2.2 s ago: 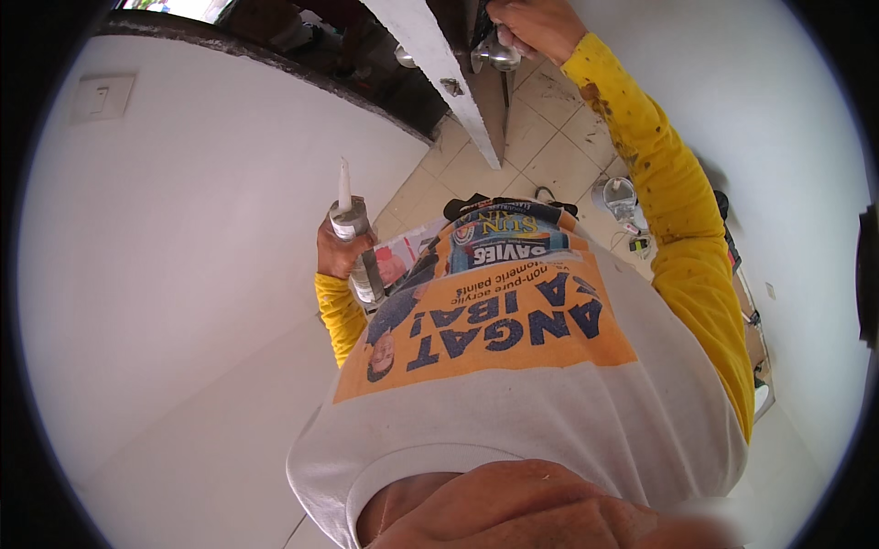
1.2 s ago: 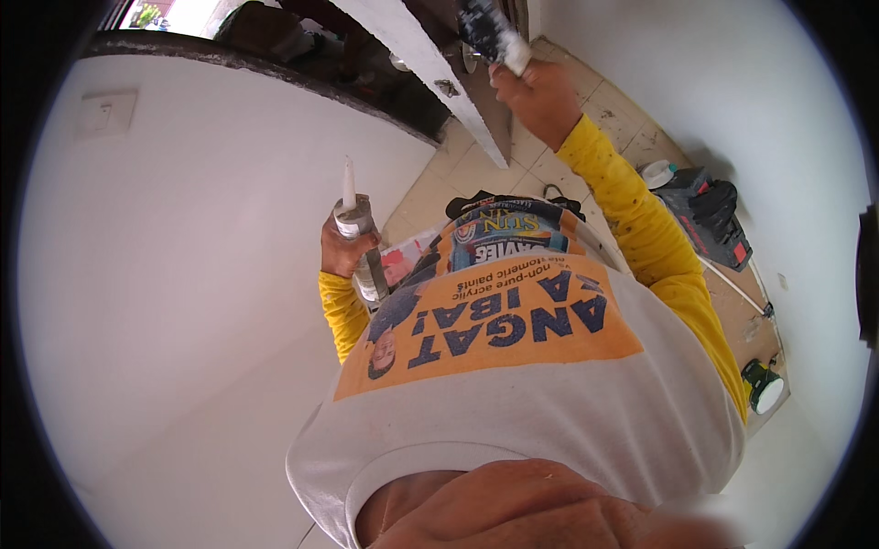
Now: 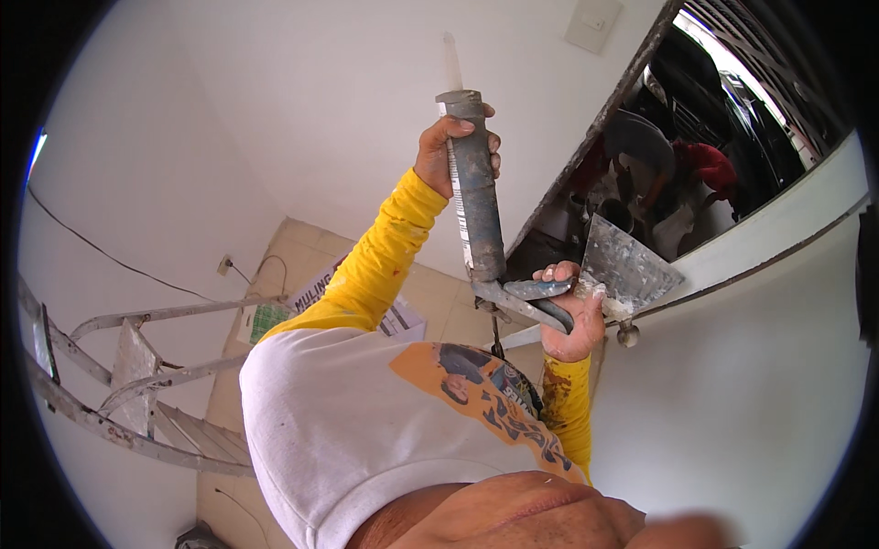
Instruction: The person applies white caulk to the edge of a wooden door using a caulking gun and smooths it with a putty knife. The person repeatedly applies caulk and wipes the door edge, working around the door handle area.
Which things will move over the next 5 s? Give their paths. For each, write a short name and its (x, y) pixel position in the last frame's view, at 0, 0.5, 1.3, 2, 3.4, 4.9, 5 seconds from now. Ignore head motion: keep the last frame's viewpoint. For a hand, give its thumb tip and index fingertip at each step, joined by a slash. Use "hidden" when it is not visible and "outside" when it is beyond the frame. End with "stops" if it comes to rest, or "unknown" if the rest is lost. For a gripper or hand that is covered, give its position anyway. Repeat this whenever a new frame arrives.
grey caulking gun with white nozzle: (475, 192) (470, 189) (491, 216) (504, 217) (448, 253) stops
wide metal putty knife: (625, 268) (631, 284) (676, 228) (691, 269) (648, 327) (663, 322) (660, 326)
left hand: (463, 124)/(489, 110) (469, 134)/(498, 108) (493, 241)/(536, 208) (502, 237)/(537, 203) (463, 262)/(490, 240) stops
right hand: (608, 292)/(564, 272) (605, 295)/(601, 269) (700, 275)/(683, 257) (706, 303)/(692, 283) (625, 337)/(621, 348) (642, 315)/(648, 319) (643, 328)/(652, 332)

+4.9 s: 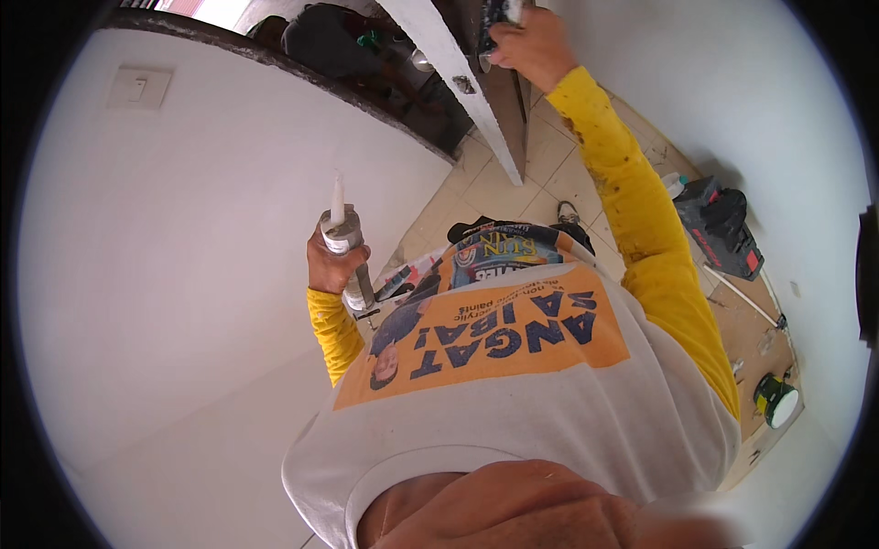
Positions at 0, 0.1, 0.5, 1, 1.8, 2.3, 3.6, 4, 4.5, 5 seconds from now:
grey caulking gun with white nozzle: (349, 257) (349, 258) (350, 254) (354, 254) (355, 250) (353, 251) (355, 253) (349, 257) (300, 255) (388, 211)
wide metal putty knife: (500, 14) (503, 19) (506, 36) (501, 32) (477, 13) (524, 90) (553, 46) (551, 82) (549, 77) (538, 75)
brown wooden door with white edge: (466, 66) (466, 66) (466, 66) (466, 66) (466, 66) (466, 66) (432, 68) (379, 49) (562, 66) (562, 66)
left hand: (362, 247)/(351, 209) (362, 249)/(350, 211) (366, 247)/(353, 209) (366, 247)/(355, 207) (368, 244)/(357, 204) (365, 243)/(354, 203) (370, 248)/(357, 209) (365, 248)/(348, 206) (207, 285)/(195, 222) (297, 229)/(274, 167)
right hand: (479, 40)/(492, 31) (497, 43)/(509, 32) (512, 65)/(511, 63) (505, 56)/(505, 58) (470, 45)/(472, 35) (547, 94)/(540, 96) (589, 63)/(568, 57) (550, 111)/(543, 99) (552, 113)/(517, 105) (582, 89)/(503, 126)

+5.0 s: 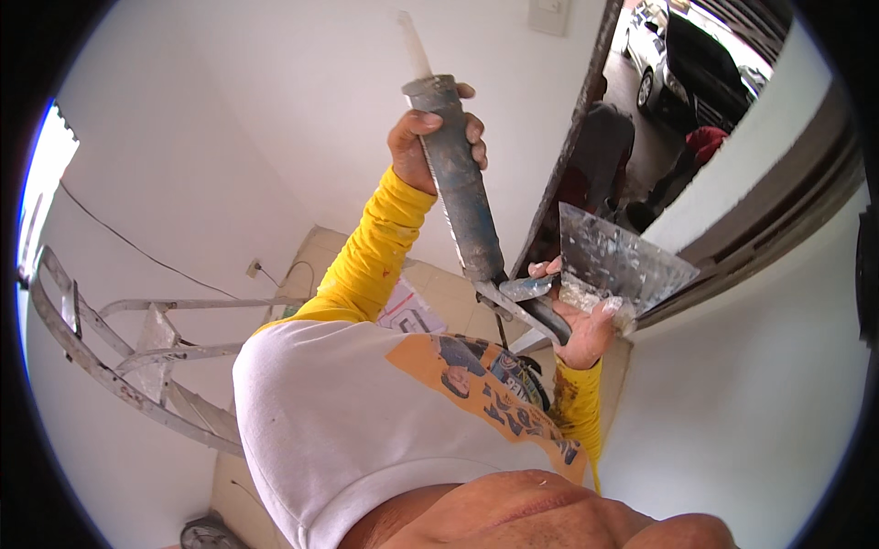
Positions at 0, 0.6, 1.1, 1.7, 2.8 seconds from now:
grey caulking gun with white nozzle: (459, 185) (443, 172) (456, 193) (467, 201) (431, 243)
wide metal putty knife: (615, 268) (657, 254) (645, 183) (650, 196) (661, 319)
left hand: (425, 117)/(469, 89) (447, 158)/(483, 108) (463, 217)/(498, 170) (465, 227)/(501, 186) (449, 253)/(467, 229)
right hand: (622, 306)/(560, 260) (611, 282)/(608, 259) (676, 210)/(659, 195) (680, 226)/(666, 212) (650, 326)/(647, 332)

